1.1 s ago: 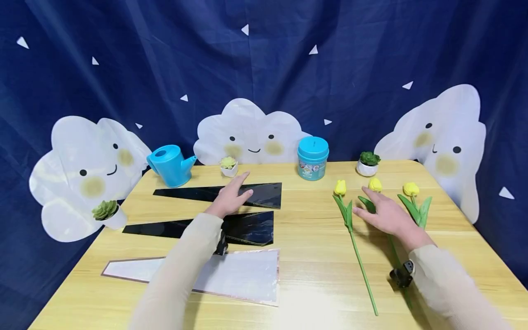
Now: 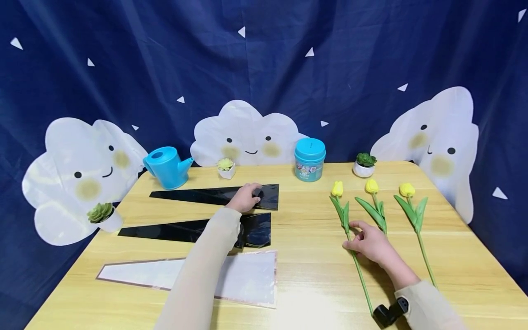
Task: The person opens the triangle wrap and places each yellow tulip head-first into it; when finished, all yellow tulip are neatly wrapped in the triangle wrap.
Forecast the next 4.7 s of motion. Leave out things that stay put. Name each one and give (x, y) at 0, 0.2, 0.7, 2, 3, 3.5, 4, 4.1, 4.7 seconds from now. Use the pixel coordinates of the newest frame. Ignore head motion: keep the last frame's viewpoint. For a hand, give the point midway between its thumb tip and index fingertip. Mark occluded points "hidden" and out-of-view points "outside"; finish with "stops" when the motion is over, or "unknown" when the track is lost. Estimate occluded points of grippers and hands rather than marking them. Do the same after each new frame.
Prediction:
yellow tulip: (346, 231) (346, 231) (346, 231) (349, 230) (353, 210) (351, 204) (346, 195) (345, 194) (339, 187)
right hand: (345, 236) (347, 236) (347, 236) (351, 236) (354, 212) (350, 203) (343, 193) (343, 192) (333, 188)

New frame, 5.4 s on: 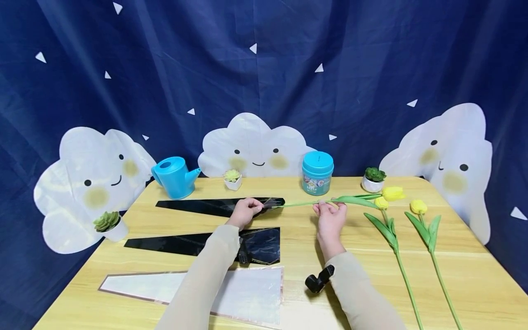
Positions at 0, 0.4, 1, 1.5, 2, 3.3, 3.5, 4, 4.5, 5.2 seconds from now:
yellow tulip: (333, 201) (319, 205) (307, 211) (305, 218) (306, 218) (305, 216) (303, 214) (292, 213) (281, 213) (280, 214)
left hand: (261, 208) (262, 208) (265, 210) (265, 211) (265, 210) (265, 213) (266, 213) (269, 213) stops
right hand: (326, 200) (313, 205) (298, 210) (294, 221) (317, 206) (325, 218) (321, 215) (309, 214) (299, 215) (310, 216)

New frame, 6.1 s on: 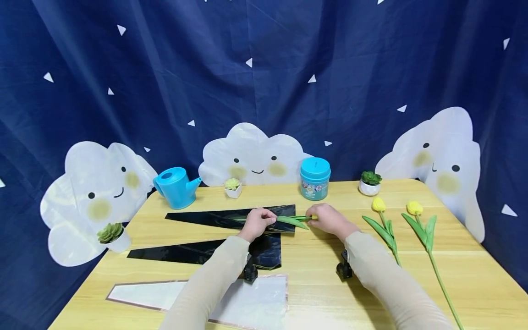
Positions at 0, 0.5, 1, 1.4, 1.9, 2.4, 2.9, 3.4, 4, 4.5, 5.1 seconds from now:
yellow tulip: (273, 218) (265, 219) (260, 220) (259, 219) (253, 219) (246, 218) (240, 219) (233, 216) stops
left hand: (275, 220) (276, 219) (274, 218) (274, 217) (274, 216) (277, 215) (277, 215) (272, 212) (262, 212) (254, 236) (253, 245)
right hand: (307, 222) (297, 223) (301, 218) (305, 218) (301, 214) (292, 216) (285, 216) (297, 211) (354, 215) (389, 246) (396, 267)

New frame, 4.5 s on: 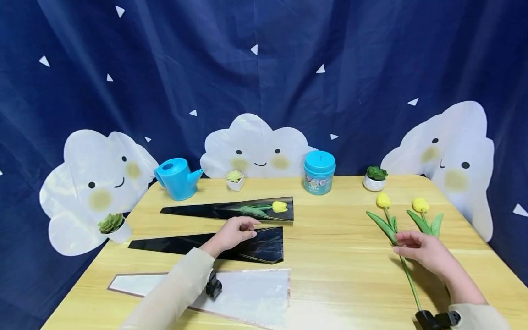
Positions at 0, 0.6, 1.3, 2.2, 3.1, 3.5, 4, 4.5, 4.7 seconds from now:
yellow tulip: (399, 250) (399, 250) (397, 250) (394, 245) (387, 230) (385, 222) (369, 214) (347, 208) (341, 208)
left hand: (257, 230) (255, 240) (255, 239) (256, 239) (255, 242) (254, 238) stops
right hand: (394, 245) (401, 265) (402, 270) (400, 264) (387, 245) (380, 234) (361, 226) (338, 218) (330, 218)

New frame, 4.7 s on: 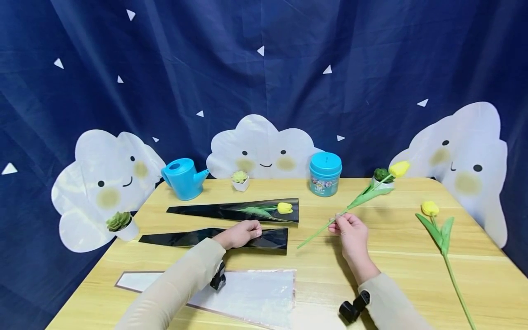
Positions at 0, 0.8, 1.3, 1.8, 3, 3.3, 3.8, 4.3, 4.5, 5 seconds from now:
yellow tulip: (346, 210) (326, 218) (308, 226) (309, 234) (313, 239) (313, 240) (313, 239) (308, 239) (304, 238) (296, 238)
black triangular flower sleeve: (214, 238) (214, 238) (216, 237) (216, 237) (217, 236) (217, 236) (218, 236) (222, 235) stops
left hand: (257, 235) (257, 235) (261, 232) (261, 233) (262, 234) (263, 235) (262, 235) (265, 233) stops
right hand: (336, 219) (311, 224) (291, 233) (294, 239) (325, 232) (327, 243) (328, 241) (326, 238) (322, 239) (307, 239)

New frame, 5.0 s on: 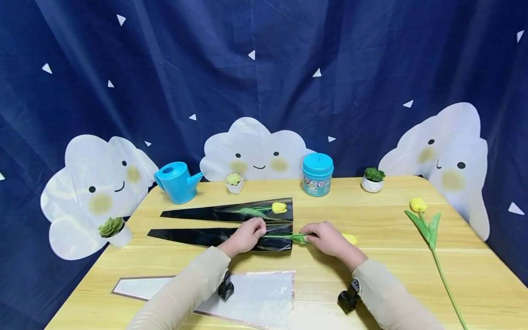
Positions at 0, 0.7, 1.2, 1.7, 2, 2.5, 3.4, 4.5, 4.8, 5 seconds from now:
yellow tulip: (290, 237) (276, 238) (274, 237) (272, 238) (270, 237) (264, 237) (260, 238) (255, 239) stops
right hand: (301, 238) (288, 237) (304, 235) (307, 244) (305, 241) (292, 240) (284, 239) (306, 243) stops

